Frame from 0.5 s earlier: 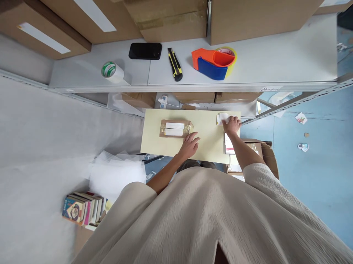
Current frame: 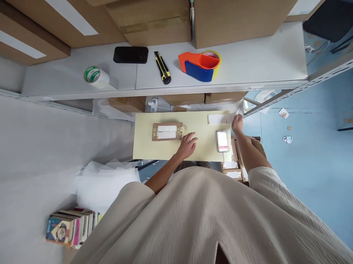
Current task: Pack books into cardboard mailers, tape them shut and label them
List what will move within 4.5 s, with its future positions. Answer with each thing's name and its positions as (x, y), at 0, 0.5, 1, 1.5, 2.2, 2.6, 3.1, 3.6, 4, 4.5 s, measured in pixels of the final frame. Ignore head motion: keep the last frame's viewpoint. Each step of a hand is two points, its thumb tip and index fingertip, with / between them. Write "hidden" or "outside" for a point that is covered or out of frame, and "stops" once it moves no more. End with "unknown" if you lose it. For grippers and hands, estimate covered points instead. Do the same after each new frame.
white adhesive label: (238, 113) (236, 116) (234, 118) (234, 119) (240, 124) (218, 122) (176, 127) (138, 143) (123, 147) (120, 149)
left hand: (194, 143)/(198, 140) (208, 137)/(213, 132) (220, 127)/(224, 118) (221, 128)/(226, 117) (223, 123)/(225, 118) (209, 120)/(208, 118) (171, 132)/(168, 128) (136, 144)/(133, 139) (123, 149)/(121, 144) (123, 149)/(118, 148)

